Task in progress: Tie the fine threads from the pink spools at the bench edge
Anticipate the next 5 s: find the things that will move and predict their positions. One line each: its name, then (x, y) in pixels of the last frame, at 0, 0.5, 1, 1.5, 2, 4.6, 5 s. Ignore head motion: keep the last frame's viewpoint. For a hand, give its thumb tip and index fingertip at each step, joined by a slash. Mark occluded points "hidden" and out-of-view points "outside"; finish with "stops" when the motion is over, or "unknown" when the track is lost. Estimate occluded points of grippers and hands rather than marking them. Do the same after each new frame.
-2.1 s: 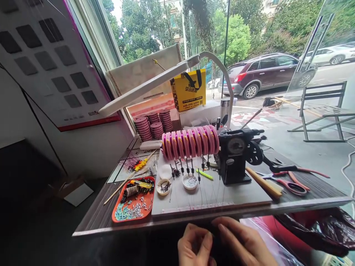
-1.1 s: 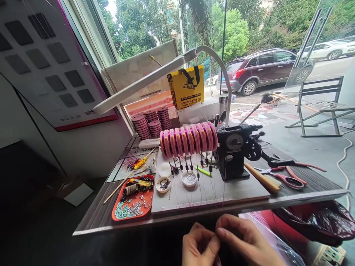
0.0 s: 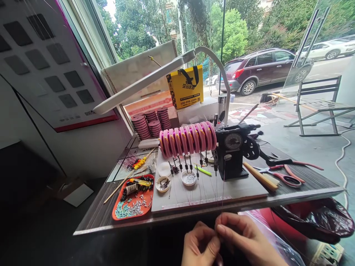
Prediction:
fine pink thread: (223, 194) (223, 194) (221, 192) (223, 193) (224, 193) (217, 194) (215, 185)
left hand: (222, 236)/(226, 250) (222, 238)/(226, 250) (217, 234)/(220, 242) (222, 237)/(223, 252) (221, 235)/(223, 243) (211, 230)/(209, 236) (207, 227)/(203, 234)
right hand: (216, 226)/(222, 239) (216, 225)/(222, 239) (215, 222)/(210, 224) (218, 226)/(223, 238) (219, 227)/(225, 240) (218, 225)/(216, 223) (200, 226)/(206, 237)

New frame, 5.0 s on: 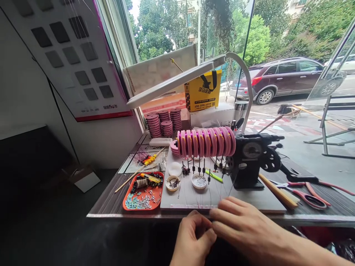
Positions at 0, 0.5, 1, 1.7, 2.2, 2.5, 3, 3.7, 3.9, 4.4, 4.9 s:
fine pink thread: (231, 189) (229, 182) (231, 180) (242, 196) (238, 184) (238, 180) (239, 179) (239, 194) (238, 184) (240, 191) (237, 179)
small dark fishing swivel: hidden hidden hidden (227, 232) hidden hidden hidden (223, 229) (223, 229) stops
left hand: (218, 229)/(213, 235) (207, 222)/(216, 230) (213, 228)/(221, 239) (224, 239)/(223, 236) (227, 228)/(222, 235) (221, 225)/(222, 235) (217, 227)/(228, 233) (222, 234)/(221, 232) (214, 221)/(219, 226) (217, 233)/(217, 233) (209, 228)/(220, 226)
right hand: (215, 225)/(218, 238) (205, 201)/(213, 215) (212, 207)/(209, 217) (238, 256)/(224, 256) (223, 225)/(227, 236) (223, 205)/(224, 216) (216, 204)/(222, 212) (233, 255)/(227, 261) (217, 213)/(220, 225) (229, 241)/(222, 247) (209, 204)/(214, 214)

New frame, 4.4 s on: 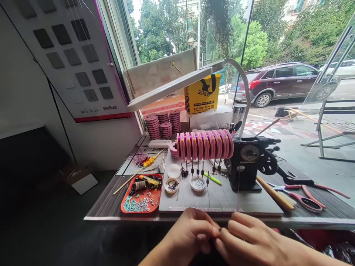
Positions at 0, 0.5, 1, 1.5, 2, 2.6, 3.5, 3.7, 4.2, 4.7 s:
fine pink thread: (239, 194) (236, 181) (236, 194) (232, 187) (233, 183) (235, 181) (235, 180) (234, 191) (232, 195) (232, 181)
left hand: (216, 235)/(216, 235) (208, 230)/(219, 228) (214, 234)/(215, 234) (211, 225)/(210, 232) (207, 222)/(210, 231) (207, 227)/(219, 233) (209, 229)/(219, 236) (213, 232)/(212, 232) (212, 234)/(209, 231) (200, 224)/(208, 224)
right hand: (228, 244)/(221, 250) (208, 206)/(213, 217) (226, 255)/(214, 253) (207, 230)/(215, 244) (207, 218)/(213, 228) (205, 207)/(212, 211) (205, 206)/(212, 214) (221, 240)/(219, 255) (220, 247)/(211, 248) (200, 207)/(207, 213)

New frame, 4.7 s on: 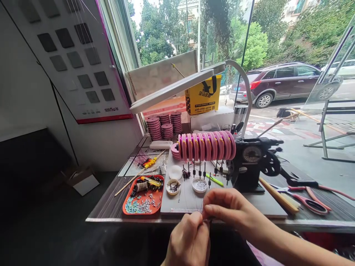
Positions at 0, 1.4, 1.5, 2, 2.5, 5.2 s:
fine pink thread: (234, 183) (234, 182) (234, 182) (235, 195) (233, 196) (237, 211)
small dark fishing swivel: hidden hidden hidden (216, 235) hidden (232, 252)
left hand: (203, 226)/(211, 226) (201, 226)/(209, 227) (205, 229)/(211, 229) (211, 238)/(212, 238) (213, 236)/(214, 245) (230, 255)/(233, 257)
right hand: (203, 208)/(209, 215) (198, 205)/(207, 213) (198, 206)/(208, 214) (223, 250)/(216, 252) (212, 231)/(217, 250) outside

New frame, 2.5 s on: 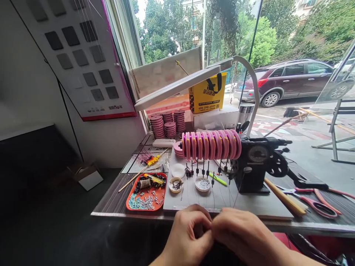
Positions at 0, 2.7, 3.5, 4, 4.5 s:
fine pink thread: (237, 196) (241, 210) (243, 199) stops
left hand: (215, 234)/(217, 243) (232, 253)/(236, 256) (233, 257)/(235, 260) (232, 262)/(234, 265) (234, 257)/(236, 262)
right hand: (215, 229)/(220, 248) outside (248, 258)/(242, 258) (251, 263)/(245, 262) (248, 259)/(243, 257)

